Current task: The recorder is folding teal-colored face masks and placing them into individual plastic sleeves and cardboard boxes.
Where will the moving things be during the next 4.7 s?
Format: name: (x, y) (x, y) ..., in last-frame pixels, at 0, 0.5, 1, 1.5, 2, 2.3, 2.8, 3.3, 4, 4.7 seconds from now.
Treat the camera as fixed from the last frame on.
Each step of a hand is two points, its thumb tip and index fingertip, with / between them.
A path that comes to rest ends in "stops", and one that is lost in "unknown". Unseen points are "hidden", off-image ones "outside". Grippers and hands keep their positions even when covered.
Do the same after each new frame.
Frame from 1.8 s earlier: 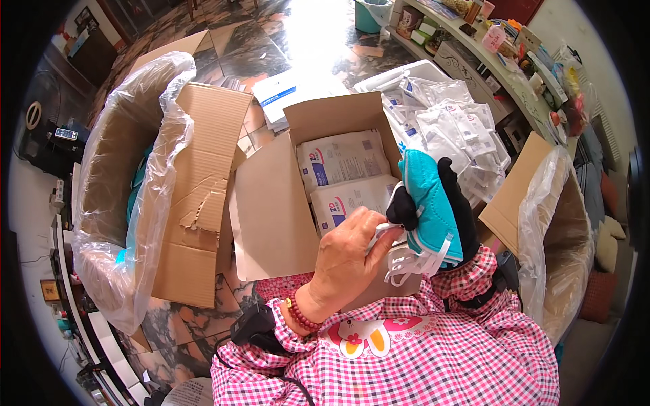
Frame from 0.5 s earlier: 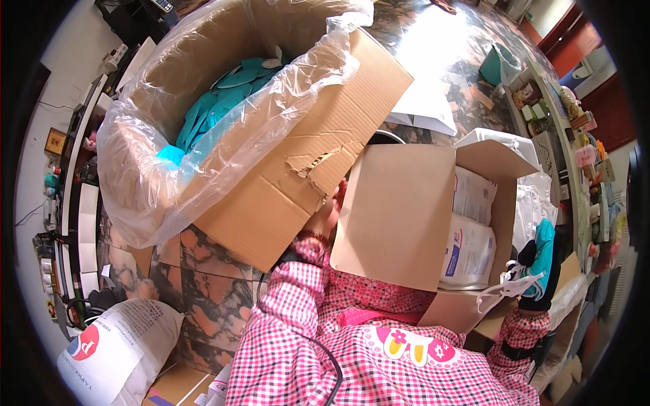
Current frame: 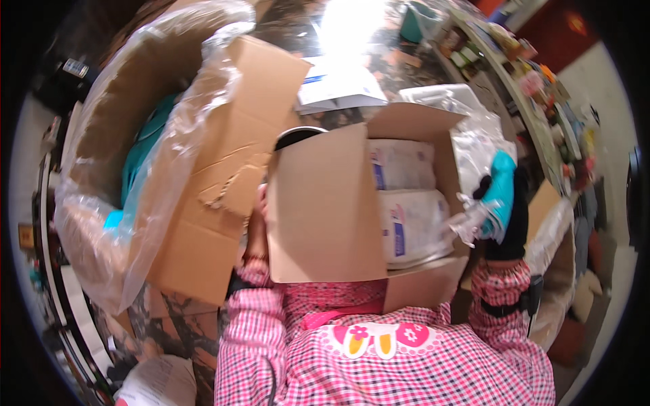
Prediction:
teal face mask with white straps: (499, 195) (488, 174) (544, 184) (506, 202) (431, 248) (414, 221) (441, 304) (466, 330) (494, 360) (498, 357)
left hand: (264, 191)/(271, 187) (393, 267)/(373, 217) (404, 256)/(410, 256) (341, 239)/(347, 234) (404, 243)/(413, 238) (418, 247)/(423, 243) (414, 285)/(414, 286) (421, 338)/(432, 332) (403, 359)/(404, 350) (408, 372)/(394, 363)
right hand: (517, 172)/(497, 161) (528, 153)/(496, 129) (576, 169)/(558, 148) (511, 192)/(515, 171) (422, 245)/(423, 220) (406, 260)/(419, 208) (447, 295)/(444, 287) (443, 371)/(423, 368) (455, 373)/(442, 358) (460, 364)/(443, 354)

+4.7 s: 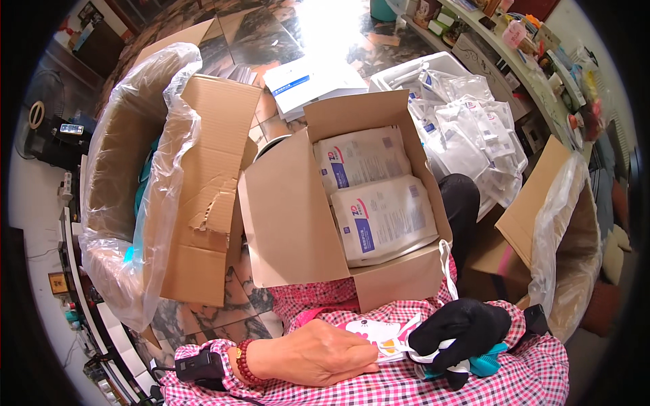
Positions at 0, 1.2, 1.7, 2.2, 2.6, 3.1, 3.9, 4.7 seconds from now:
teal face mask with white straps: (479, 362) (488, 362) (446, 295) (491, 351) (466, 359) (482, 358) (471, 354) (478, 318)
left hand: (373, 371)/(360, 360) (372, 370)/(366, 364) (401, 262)/(404, 255) (380, 356)/(373, 349) (394, 324)/(400, 316) (367, 357)/(353, 347) (364, 329)/(364, 326) (374, 297)/(359, 292)
right hand: (428, 368)/(415, 355) (436, 363)/(424, 356) (417, 267)/(415, 245) (432, 358)/(426, 344) (408, 352)/(412, 330) (421, 365)/(417, 351) (415, 342)/(416, 326) (448, 306)/(451, 296)

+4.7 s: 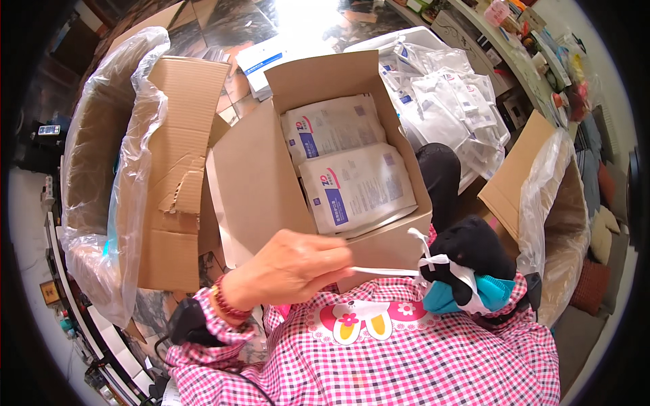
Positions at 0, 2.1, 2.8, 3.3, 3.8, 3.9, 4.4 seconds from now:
teal face mask with white straps: (467, 294) (518, 261) (458, 261) (434, 218) (421, 218) (427, 225) (428, 246)
left hand: (351, 273)/(334, 268) (188, 220)/(197, 232) (237, 166)/(245, 159) (232, 210)/(240, 201) (171, 243)/(169, 230) (196, 210)/(201, 200) (406, 196)/(409, 175)
right hand: (432, 282)/(435, 270) (504, 234)/(487, 234) (457, 205)/(463, 212) (455, 144)/(456, 158) (445, 153)/(401, 151) (446, 167)/(401, 158) (434, 195)/(411, 209)

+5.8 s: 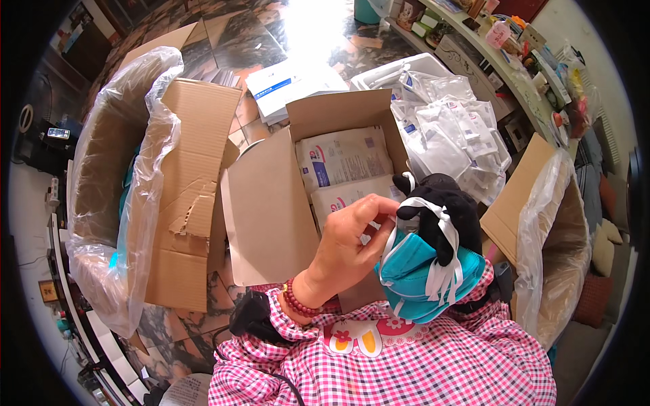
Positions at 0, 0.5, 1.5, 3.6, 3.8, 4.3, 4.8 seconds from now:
teal face mask with white straps: (425, 274) (426, 278) (444, 291) (365, 190) (393, 188) (375, 167) (319, 158)
bunch of teal face masks: hidden hidden hidden (358, 244) (383, 245) (424, 249) (406, 200)
left hand: (394, 224)/(399, 206) (403, 239)/(412, 220) (348, 263)/(350, 272) (248, 231)/(253, 221) (237, 280)/(237, 274) (321, 215)/(288, 162) (304, 165)/(284, 150)
right hand: (420, 228)/(403, 213) (419, 228)/(408, 206) (408, 251)/(391, 226) (395, 203)/(386, 163) (398, 177)/(397, 159) (463, 153)/(432, 135) (419, 124)/(394, 114)

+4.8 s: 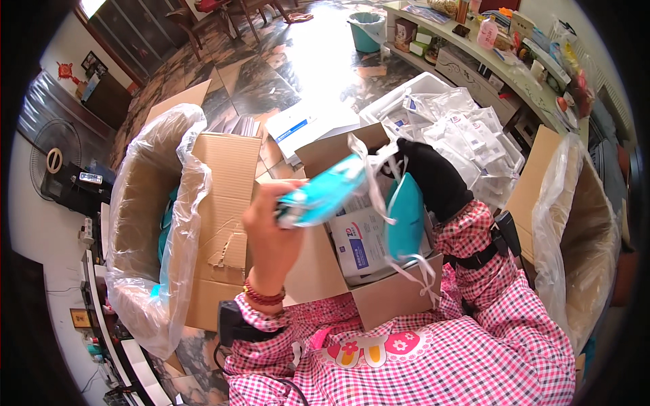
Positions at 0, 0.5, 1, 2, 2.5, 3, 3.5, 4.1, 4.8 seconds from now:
teal face mask with white straps: (325, 193) (322, 196) (355, 224) (346, 246) (304, 213) (324, 216) (317, 222) (341, 217) (319, 206)
left hand: (313, 200)/(295, 190) (290, 196)/(298, 191) (349, 197)/(348, 201) (330, 193)/(323, 202) (269, 168)/(277, 188) (289, 171)/(289, 181) (268, 174)/(298, 192) (321, 196)/(323, 179) (297, 175)/(298, 181)
right hand: (407, 149)/(386, 145) (390, 180)/(392, 169) (363, 222)/(356, 201) (392, 255)/(394, 250) (372, 212)/(351, 189) (339, 250)/(330, 249) (334, 247)/(329, 245) (351, 251)/(348, 254) (368, 215)/(356, 210)

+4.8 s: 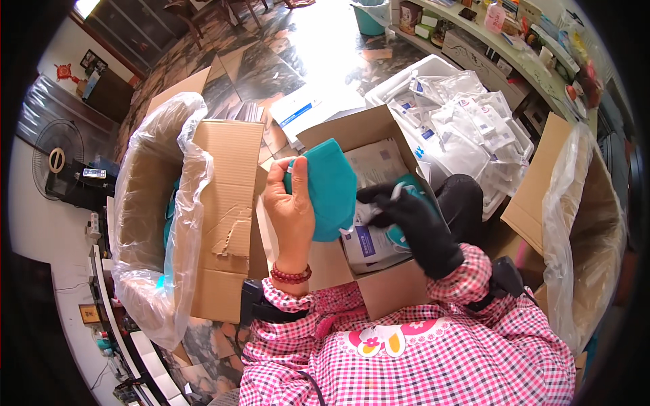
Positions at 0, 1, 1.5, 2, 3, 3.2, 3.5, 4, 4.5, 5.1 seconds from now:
teal face mask with white straps: (327, 191) (353, 212) (357, 213) (332, 231) (360, 216) (352, 228) (377, 258) (356, 251) (338, 247) (360, 249)
left hand: (303, 159)/(305, 165) (309, 193)/(305, 189) (341, 211)/(317, 184) (317, 211)/(315, 197) (351, 212)/(332, 172) (321, 225)/(323, 170) (348, 233)/(367, 171) (353, 209)/(339, 220) (336, 196)/(332, 220) (361, 193)/(363, 215)
right hand: (377, 201)/(365, 195) (365, 218)/(360, 193) (393, 202)/(389, 194) (405, 203)/(404, 211) (371, 207)/(365, 202) (406, 182)/(406, 172) (350, 233)/(340, 196) (368, 230)/(359, 229) (348, 310)/(376, 304) (379, 241)/(366, 227)

